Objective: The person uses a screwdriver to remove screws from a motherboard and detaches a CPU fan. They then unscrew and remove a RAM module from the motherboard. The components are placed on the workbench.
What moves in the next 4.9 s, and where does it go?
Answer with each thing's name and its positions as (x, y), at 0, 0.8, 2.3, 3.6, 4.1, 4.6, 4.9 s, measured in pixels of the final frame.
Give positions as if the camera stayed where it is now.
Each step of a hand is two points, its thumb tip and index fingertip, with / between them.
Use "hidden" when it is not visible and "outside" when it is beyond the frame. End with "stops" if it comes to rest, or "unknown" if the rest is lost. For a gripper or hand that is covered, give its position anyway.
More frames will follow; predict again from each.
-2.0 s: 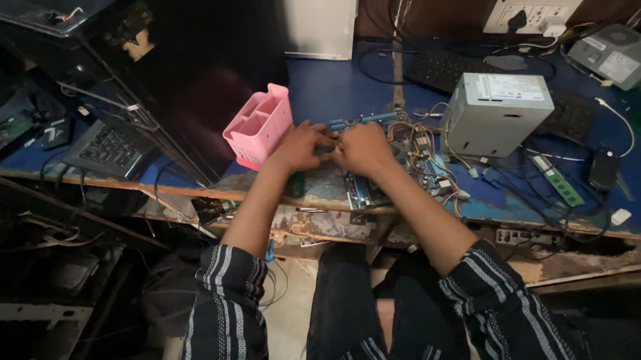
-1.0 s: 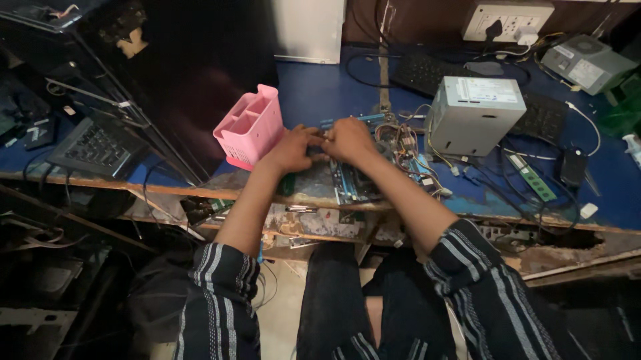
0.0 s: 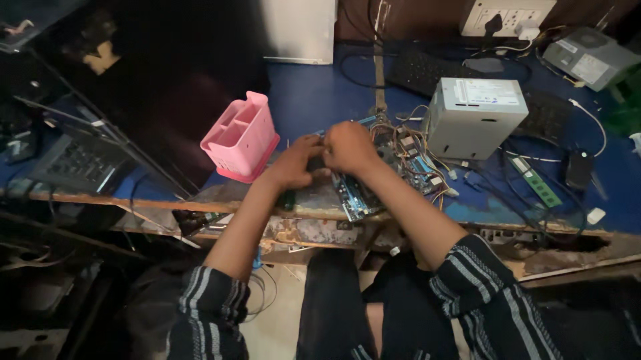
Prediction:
motherboard with CPU fan: (386, 168) (373, 191) (362, 185) (368, 182) (380, 178) (372, 172) (372, 171)
grey power supply box: (476, 117) (476, 117) (476, 117) (476, 117) (484, 117) (536, 141) (548, 147)
multicoloured power cable bundle: (406, 148) (405, 152) (400, 150) (380, 141) (481, 151) (580, 182) (572, 212)
left hand: (329, 178)/(329, 153) (325, 180)/(330, 160) (343, 210)/(318, 146) (342, 220)/(320, 156) (337, 214)/(333, 154) (332, 208)/(329, 149) (332, 208)/(325, 146)
right hand: (329, 156)/(334, 150) (317, 168)/(330, 163) (321, 177)/(329, 167) (360, 154)/(368, 143) (537, 181)/(549, 165) (624, 151)/outside (607, 173)/outside

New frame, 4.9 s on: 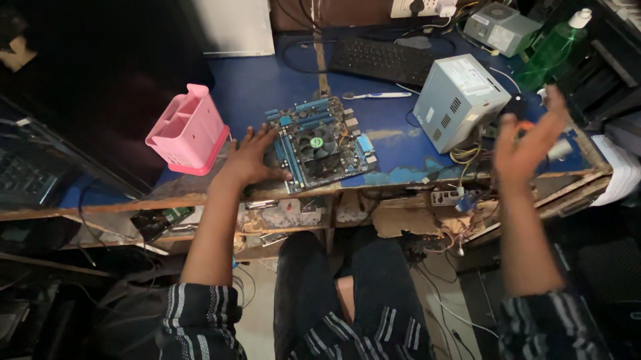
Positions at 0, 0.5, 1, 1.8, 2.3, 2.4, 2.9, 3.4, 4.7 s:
motherboard with CPU fan: (320, 145) (321, 147) (320, 144) (321, 133) (331, 133) (329, 133) (325, 135) (320, 132) (330, 136)
grey power supply box: (460, 102) (460, 103) (469, 90) stops
left hand: (288, 183)/(274, 128) (294, 181)/(289, 128) (311, 170)/(288, 127) (292, 147)/(265, 117) (322, 148)/(283, 125) (315, 141)/(279, 125) (291, 141)/(277, 134) (289, 143)/(274, 125) (312, 152)/(293, 127)
right hand: (505, 117)/(550, 91) (444, 146)/(493, 122) (462, 134)/(501, 105) (357, 79)/(365, 79) (361, 81)/(370, 84) (363, 81)/(372, 84) (356, 95)/(364, 89) (354, 91)/(363, 87) (353, 113)/(351, 100)

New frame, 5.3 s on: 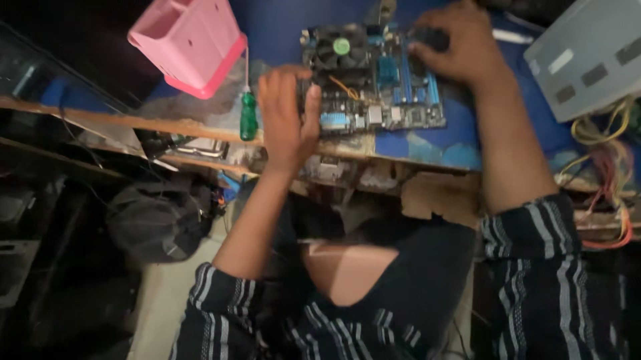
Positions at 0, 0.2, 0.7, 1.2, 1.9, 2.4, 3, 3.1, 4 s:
motherboard with CPU fan: (371, 80) (370, 79) (367, 79) (367, 79) (367, 79) (367, 79) (364, 71) (359, 71) (370, 78)
green-handled screwdriver: (247, 106) (247, 106) (247, 106) (255, 100) outside (359, 28) outside outside (440, 9)
left hand: (313, 91)/(306, 80) (312, 89)/(304, 80) (292, 101)/(290, 87) (256, 101)/(240, 95) outside (357, 25)/outside (353, 46)/(361, 27) (349, 40)/(349, 28) (349, 8)/(355, 17)
right hand: (419, 56)/(422, 34) (423, 48)/(426, 25) (410, 33)/(423, 23) (423, 16)/(427, 9) outside (368, 46)/(376, 21) outside outside (418, 7)/outside

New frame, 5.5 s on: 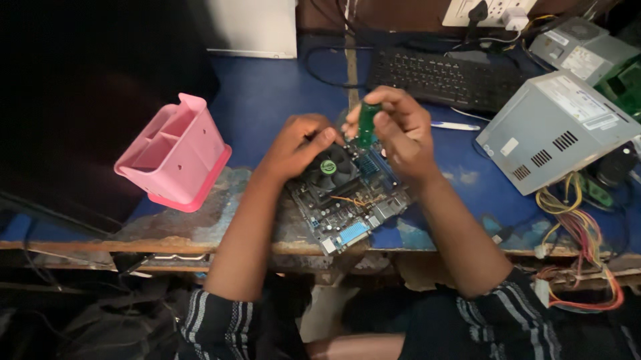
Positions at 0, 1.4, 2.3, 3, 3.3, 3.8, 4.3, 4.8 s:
green-handled screwdriver: (367, 128) (363, 120) (370, 138) (374, 136) (353, 128) (355, 128) (348, 122) (356, 119)
left hand: (336, 135)/(338, 144) (349, 162)/(365, 112) (348, 160)/(355, 105) (354, 169)/(370, 112) (347, 161)/(358, 120) (349, 162)/(357, 129) (353, 159)/(356, 130) (360, 161)/(357, 123)
right hand: (375, 122)/(368, 101) (359, 139)/(372, 87) (339, 159)/(347, 100) (332, 165)/(344, 94) (335, 170)/(348, 98) (335, 157)/(343, 111) (337, 151)/(349, 114) (351, 144)/(352, 126)

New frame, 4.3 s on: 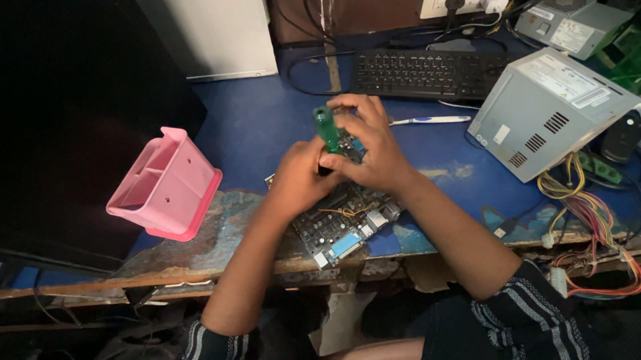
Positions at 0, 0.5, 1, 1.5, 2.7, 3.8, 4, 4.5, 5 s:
motherboard with CPU fan: (335, 203) (337, 203) (353, 196) (356, 199) (357, 208) (356, 207) (356, 208) (357, 204) (351, 204)
green-handled screwdriver: (327, 133) (334, 129) (398, 77) (400, 91) (377, 120) (370, 127) (369, 132) (368, 123) (371, 117)
left hand: (340, 169)/(338, 139) (347, 170)/(338, 132) (343, 173)/(345, 162) (356, 207)/(350, 185) (340, 173)/(346, 168) (338, 167)/(341, 163) (338, 167)/(341, 163) (321, 147)/(329, 146) (280, 201)/(285, 201)
right hand: (320, 164)/(327, 125) (333, 155)/(332, 136) (387, 91)/(409, 48) (393, 105)/(410, 61) (366, 135)/(386, 75) (356, 145)/(374, 89) (356, 148)/(369, 96) (352, 148)/(374, 82) (358, 138)/(384, 81)

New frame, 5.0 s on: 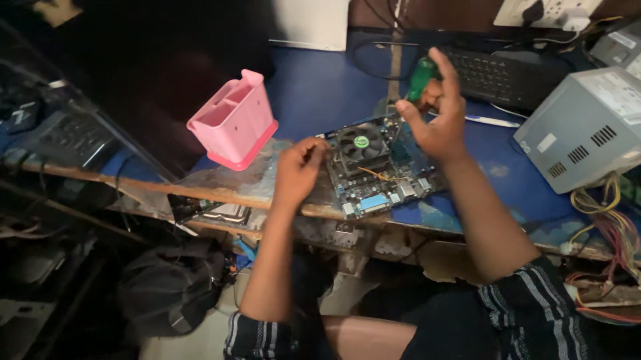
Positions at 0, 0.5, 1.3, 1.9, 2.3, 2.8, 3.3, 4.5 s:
green-handled screwdriver: (418, 86) (418, 85) (419, 84) (419, 83) (420, 83) (420, 83) (420, 84) (381, 108)
left hand: (321, 146)/(325, 149) (329, 167)/(328, 148) (327, 161)/(329, 153) (336, 167)/(340, 158) (332, 175)/(330, 157) (339, 175)/(329, 158) (338, 178)/(332, 157) (328, 163)/(328, 132)
right hand: (401, 104)/(437, 55) (403, 102)/(437, 52) (405, 99)/(438, 46) (404, 100)/(439, 46) (404, 100)/(439, 46) (403, 101)/(439, 47) (401, 100)/(438, 46) (376, 175)/(366, 119)

